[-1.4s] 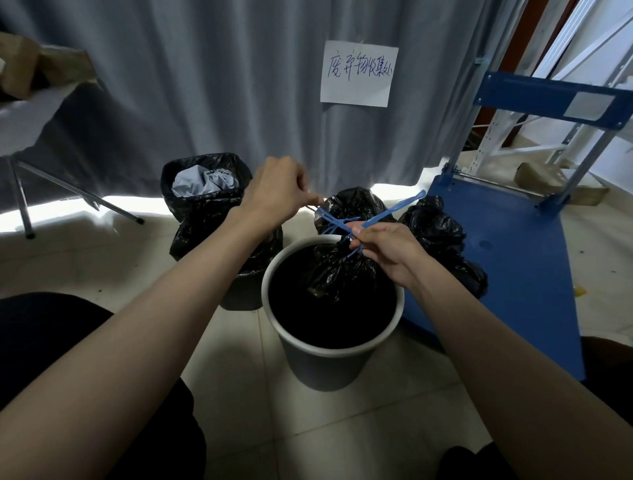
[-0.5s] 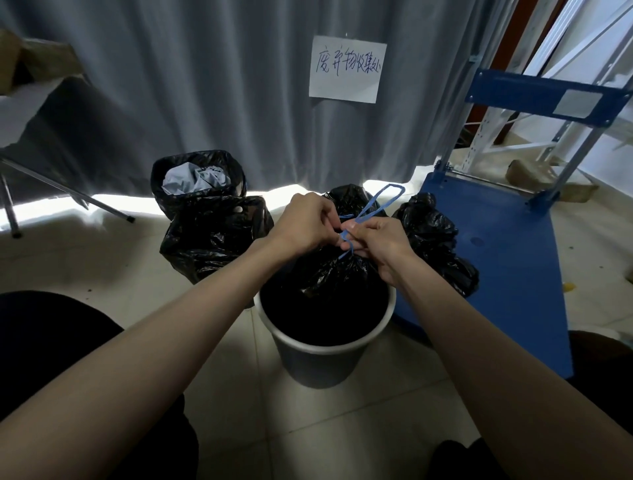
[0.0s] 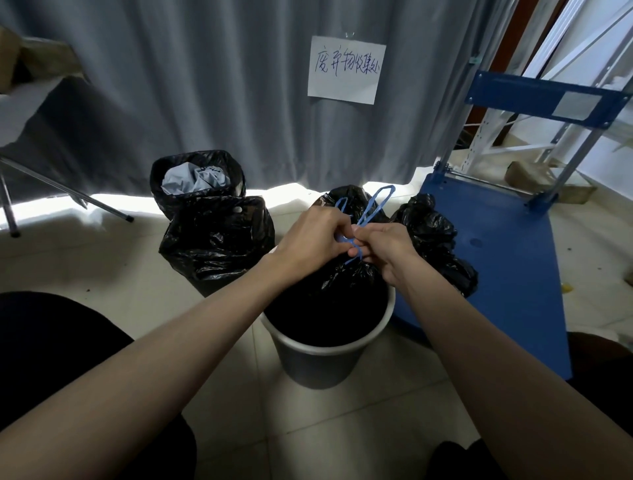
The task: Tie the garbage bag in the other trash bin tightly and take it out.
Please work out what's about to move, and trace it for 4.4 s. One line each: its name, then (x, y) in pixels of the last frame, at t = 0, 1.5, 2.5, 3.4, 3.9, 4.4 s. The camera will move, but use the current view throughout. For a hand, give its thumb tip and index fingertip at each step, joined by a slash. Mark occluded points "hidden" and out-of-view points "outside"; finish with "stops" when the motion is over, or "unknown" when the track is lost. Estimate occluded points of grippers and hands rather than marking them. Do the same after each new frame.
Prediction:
filled black garbage bag with blue drawstring: (336, 284) (324, 273) (318, 273) (313, 282) (310, 288) (324, 286)
left hand: (353, 244)/(349, 238) (333, 223)/(330, 231) (324, 223)/(318, 230) (307, 220)/(307, 222) (319, 213)/(296, 238) (334, 246)/(326, 247)
right hand: (354, 228)/(350, 233) (333, 225)/(329, 238) (329, 238)/(335, 226) (332, 294)/(348, 311) (325, 272)/(318, 280) (343, 255)/(332, 252)

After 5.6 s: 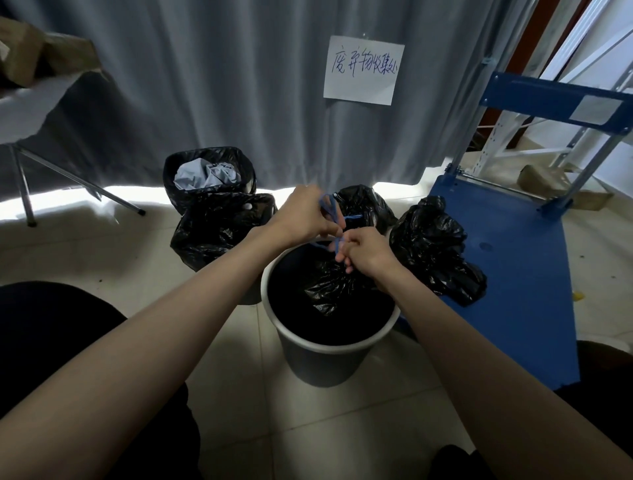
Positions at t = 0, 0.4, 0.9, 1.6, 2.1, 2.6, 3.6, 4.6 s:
left hand: (338, 234)/(342, 227) (338, 234)/(334, 235) (329, 233)/(319, 233) (348, 252)/(348, 235) (327, 229)/(333, 230) (333, 238)/(333, 233) (352, 253)/(346, 247) (339, 240)/(347, 239)
right hand: (344, 244)/(335, 252) (336, 243)/(325, 249) (355, 232)/(350, 231) (347, 234)/(343, 232) (350, 232)/(343, 231) (351, 235)/(344, 234) (354, 232)/(346, 233) (354, 233)/(351, 221)

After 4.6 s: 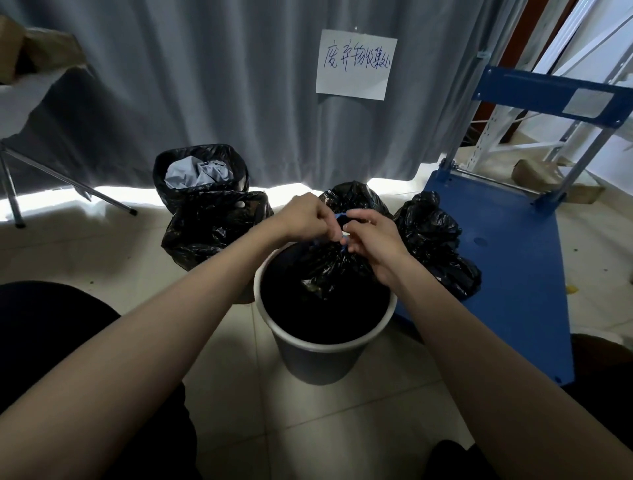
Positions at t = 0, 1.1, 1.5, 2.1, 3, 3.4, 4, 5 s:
filled black garbage bag with blue drawstring: (326, 274) (318, 276) (314, 276) (319, 276) (322, 281) (328, 268) (323, 154) (305, 196)
left hand: (333, 237)/(340, 236) (326, 237)/(324, 242) (323, 233)/(322, 236) (314, 234)/(321, 233) (322, 260)/(317, 240) (328, 230)/(323, 230) (317, 5)/(312, 17) (311, 202)/(307, 191)
right hand: (347, 230)/(345, 218) (331, 249)/(336, 241) (321, 250)/(324, 247) (329, 247)/(335, 249) (345, 263)/(346, 260) (345, 236)/(346, 227) (361, 21)/(351, 4) (325, 192)/(323, 186)

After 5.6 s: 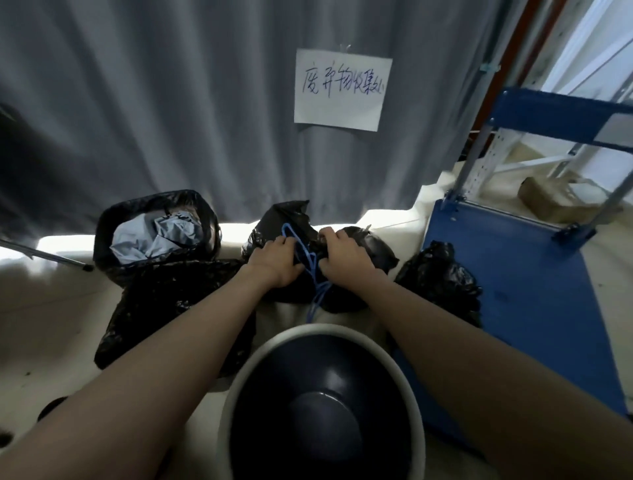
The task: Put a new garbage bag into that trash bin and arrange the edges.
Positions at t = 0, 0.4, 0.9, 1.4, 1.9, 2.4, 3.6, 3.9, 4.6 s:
empty black garbage bag: (439, 280) (439, 280) (434, 298) (440, 297) (452, 315) (472, 279) (387, 311) (334, 384) (320, 416)
left hand: (303, 265)/(293, 239) (371, 289)/(358, 263) (439, 332)/(430, 308) (454, 322)/(446, 321) (553, 284)/(571, 275) (491, 282)/(493, 273) (412, 191)/(422, 162) (334, 404)/(345, 367) (288, 443)/(286, 428)
right hand: (323, 260)/(323, 235) (402, 290)/(406, 260) (472, 331)/(469, 304) (474, 335)/(474, 325) (520, 304)/(531, 283) (592, 251)/(598, 236) (515, 323)/(501, 319) (376, 424)/(370, 391) (301, 451)/(312, 474)

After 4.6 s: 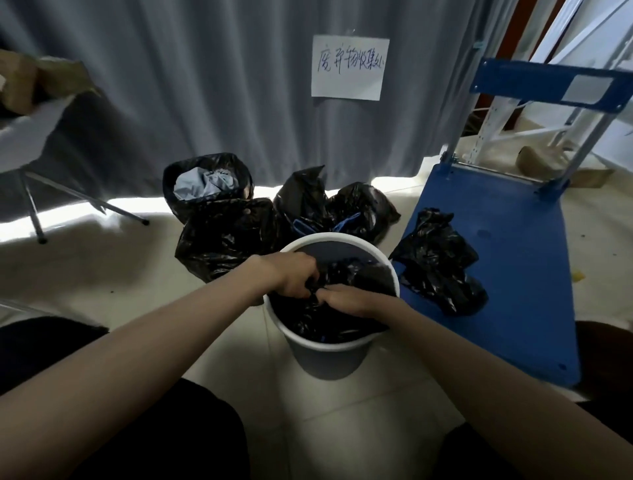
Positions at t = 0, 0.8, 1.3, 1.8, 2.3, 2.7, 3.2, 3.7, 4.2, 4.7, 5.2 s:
empty black garbage bag: (331, 302) (321, 305) (320, 307) (329, 287) (333, 286) (334, 286) (332, 289) (335, 294) stops
left hand: (309, 291)/(308, 287) (302, 275)/(310, 268) (318, 280)/(309, 274) (300, 235)/(297, 231) (305, 237)/(308, 238) (287, 224)/(299, 226) (294, 231)/(294, 223) (342, 248)/(356, 228) (340, 231)/(350, 224) (341, 237)/(349, 225) (369, 292)/(369, 296)
right hand: (317, 295)/(324, 303) (348, 300)/(339, 290) (342, 303)/(333, 298) (333, 240)/(338, 236) (362, 229)/(356, 230) (388, 233)/(372, 235) (377, 249)/(374, 248) (377, 239)/(374, 226) (382, 269)/(389, 270) (405, 286)/(392, 288) (399, 324)/(389, 299)

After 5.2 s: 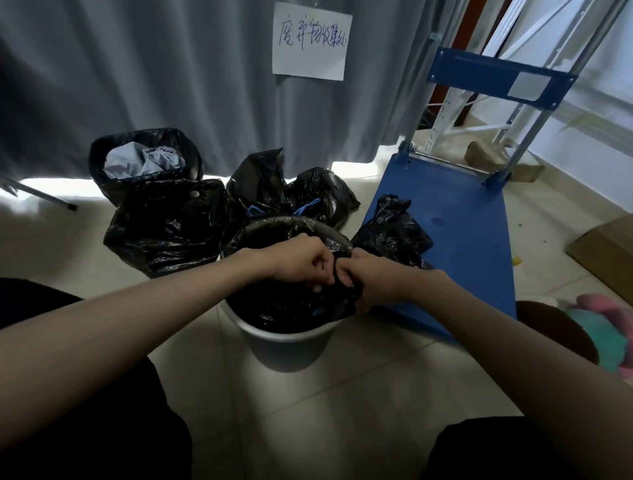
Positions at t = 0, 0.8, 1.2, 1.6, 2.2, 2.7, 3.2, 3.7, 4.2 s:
empty black garbage bag: (289, 282) (293, 271) (293, 280) (288, 282) (287, 281) (290, 273) (290, 269) (284, 273) (289, 278)
left hand: (328, 278)/(328, 281) (305, 320)/(297, 313) (292, 351)/(273, 349) (268, 358)/(257, 353) (238, 286)/(219, 270) (234, 263)/(216, 254) (209, 256)/(213, 239) (210, 249)/(212, 243) (254, 292)/(245, 268)
right hand: (359, 310)/(348, 284) (361, 314)/(355, 315) (342, 308)/(346, 315) (332, 325)/(331, 310) (297, 346)/(303, 311) (242, 331)/(246, 310) (241, 298)/(229, 275) (265, 287)/(264, 268) (324, 286)/(331, 277)

